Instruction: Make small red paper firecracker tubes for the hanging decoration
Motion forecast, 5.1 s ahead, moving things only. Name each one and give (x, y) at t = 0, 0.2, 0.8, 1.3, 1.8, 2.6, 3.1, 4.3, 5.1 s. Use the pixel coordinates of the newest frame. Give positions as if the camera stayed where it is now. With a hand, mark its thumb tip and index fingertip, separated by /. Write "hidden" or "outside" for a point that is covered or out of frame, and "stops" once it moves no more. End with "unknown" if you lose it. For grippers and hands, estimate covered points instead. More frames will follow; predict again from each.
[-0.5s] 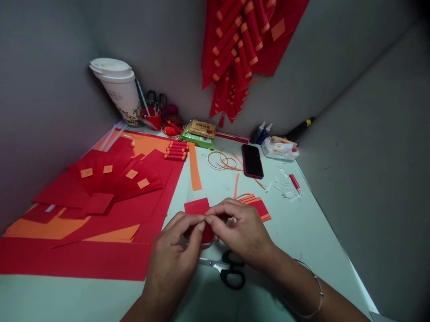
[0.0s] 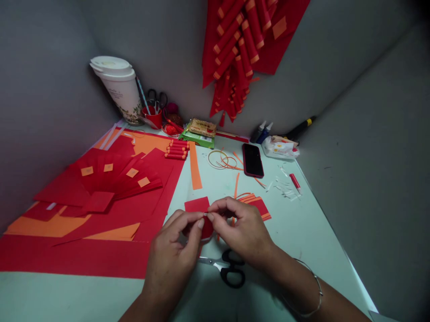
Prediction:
right hand: (212, 216)/(208, 215) (213, 218)/(208, 219) (214, 221)/(203, 221) (214, 219)/(203, 220) (212, 217)/(203, 217) (212, 217)/(204, 218) (212, 217)/(204, 217) (213, 222)/(204, 224) (213, 218)/(205, 223)

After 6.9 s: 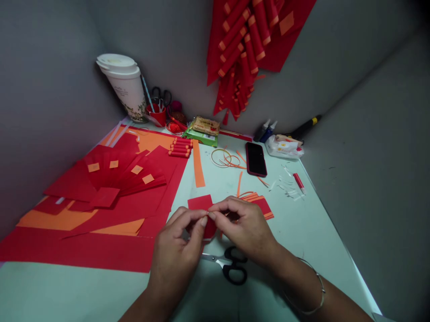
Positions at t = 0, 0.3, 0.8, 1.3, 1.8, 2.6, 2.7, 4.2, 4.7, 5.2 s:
red paper square with taped edges: (208, 226) (209, 228) (209, 227) (208, 226) (210, 224) (208, 226) (208, 226) (201, 215) (201, 216) (201, 210)
thin orange paper strip: hidden hidden hidden hidden hidden hidden hidden (231, 205) (225, 218) (240, 220)
left hand: (204, 219)/(211, 218) (207, 219)/(212, 221) (206, 219)/(211, 220) (206, 217)/(210, 216) (205, 221)/(211, 219) (209, 217)/(211, 215) (209, 216)/(210, 216) (189, 204)/(185, 203) stops
right hand: (213, 214)/(207, 216) (214, 215)/(207, 216) (216, 215)/(208, 216) (214, 214)/(208, 213) (218, 217)/(209, 219) (221, 216)/(214, 221) (222, 215)/(214, 219) (263, 191)/(264, 195) (231, 209)/(222, 215) (225, 216)/(223, 222)

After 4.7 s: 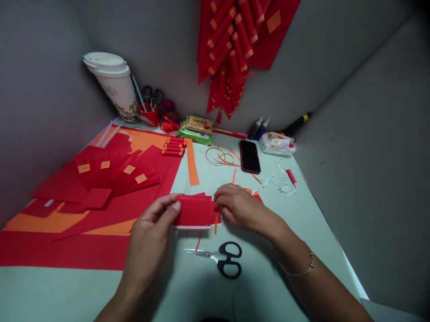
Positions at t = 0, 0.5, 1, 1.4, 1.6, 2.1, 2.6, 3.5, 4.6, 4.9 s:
red paper square with taped edges: (193, 214) (193, 208) (196, 211) (202, 217) (203, 219) (203, 219) (203, 219) (202, 219) stops
thin orange paper strip: (218, 215) (231, 215) (252, 217) (221, 219) (220, 218) (220, 217) (219, 217) (219, 219) (216, 217) (215, 214)
left hand: (182, 203)/(178, 196) (181, 202)/(178, 198) (187, 203)/(185, 199) (197, 209)/(197, 204) (199, 210)/(198, 204) (199, 210)/(199, 204) (198, 210)/(199, 204) (197, 210)/(198, 203) (194, 210)/(195, 207) (195, 211)/(194, 208)
right hand: (224, 206)/(216, 212) (219, 214)/(217, 219) (227, 200)/(230, 203) (216, 220)/(219, 224) (216, 219)/(218, 223) (217, 219)/(219, 223) (216, 218)/(218, 223) (217, 219)/(220, 223) (214, 220)/(216, 224) (213, 215)/(217, 221)

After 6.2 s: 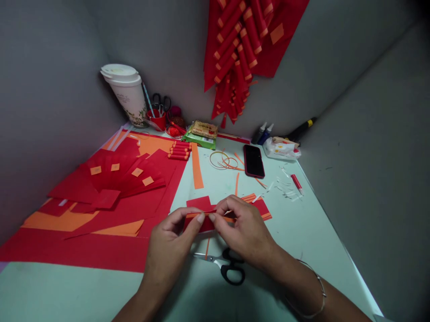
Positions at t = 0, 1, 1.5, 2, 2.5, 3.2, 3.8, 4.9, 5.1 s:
red paper square with taped edges: (204, 222) (203, 221) (207, 221) (208, 225) (209, 225) (206, 241) (197, 230) stops
black-handled scissors: (224, 263) (224, 263) (224, 263) (224, 263) (224, 263) (224, 263) (222, 264) (236, 234) (233, 236)
thin orange paper strip: (223, 217) (219, 210) (218, 214) (219, 212) (217, 215) (216, 222) (215, 198) (211, 193) (213, 192)
left hand: (205, 215)/(204, 215) (200, 211)/(198, 212) (208, 218)/(206, 218) (203, 210)/(208, 211) (211, 220)/(208, 215) (214, 225)/(209, 228) (199, 210)/(196, 208) (198, 207)/(197, 205) (199, 206)/(198, 206)
right hand: (215, 216)/(218, 221) (216, 211)/(217, 205) (210, 220)/(207, 217) (222, 212)/(218, 216) (222, 215)/(219, 219) (224, 224)/(213, 223) (237, 272)/(226, 273) (240, 250)/(227, 231) (239, 250)/(222, 229)

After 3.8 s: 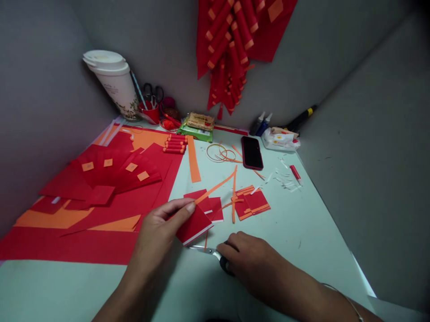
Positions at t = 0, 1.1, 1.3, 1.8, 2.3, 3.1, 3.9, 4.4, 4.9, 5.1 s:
red paper square with taped edges: (192, 224) (192, 223) (194, 224) (196, 224) (197, 224) (199, 226) (192, 207) (199, 208) (219, 223) (213, 228)
black-handled scissors: (220, 256) (233, 227) (230, 228) (227, 229) (227, 228) (227, 229) (220, 234) (219, 238) (222, 240) (222, 240)
thin orange paper strip: (210, 191) (206, 187) (207, 186) (211, 189) (211, 188) (206, 195) (204, 200) stops
white tape backing strip: hidden hidden hidden hidden hidden hidden (205, 204) (212, 203) (220, 206) (209, 211)
left hand: (194, 204)/(191, 202) (192, 201)/(192, 199) (194, 200)/(193, 200) (197, 203)/(196, 206) (198, 203)/(196, 205) (200, 205)/(199, 207) (184, 196)/(175, 197) (191, 198)/(182, 200) (210, 213)/(204, 212) (208, 213)/(205, 213)
right hand: (235, 262)/(224, 264) (237, 242)/(224, 224) (236, 242)/(219, 222) (235, 244)/(217, 224) (235, 244)/(218, 225) (231, 241)/(217, 224) (232, 239)/(219, 236) (229, 240)/(218, 228) (223, 209)/(219, 208) (217, 212)/(209, 212)

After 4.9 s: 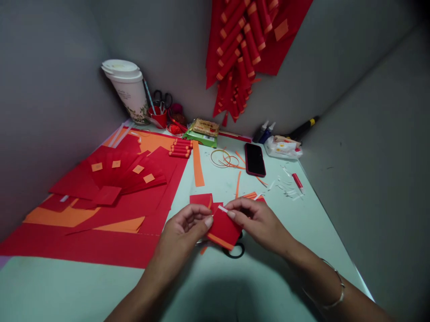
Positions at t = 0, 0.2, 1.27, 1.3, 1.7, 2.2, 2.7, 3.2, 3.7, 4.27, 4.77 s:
red paper square with taped edges: (224, 227) (218, 232) (217, 229) (216, 229) (215, 228) (215, 227) (215, 228) (215, 228) (215, 228) (218, 226) (214, 218)
white tape backing strip: (224, 210) (214, 215) (215, 213) (214, 213) (213, 214) hidden hidden hidden (216, 215) (238, 205) hidden
left hand: (215, 217)/(210, 216) (214, 217)/(210, 217) (214, 219)/(214, 218) (213, 218)/(213, 218) (213, 220)/(214, 219) (214, 221)/(218, 221) (212, 221)/(217, 223) (214, 221)/(217, 221) (214, 222)/(217, 223) (204, 213)/(203, 215) (202, 210)/(200, 211)
right hand: (228, 214)/(223, 212) (222, 217)/(214, 216) (223, 218)/(219, 217) (224, 217)/(220, 217) (220, 218)/(215, 216) (221, 219)/(214, 219) (220, 218)/(215, 221) (222, 218)/(215, 220) (224, 218)/(219, 224) (249, 202)/(246, 205) (224, 252)/(233, 252)

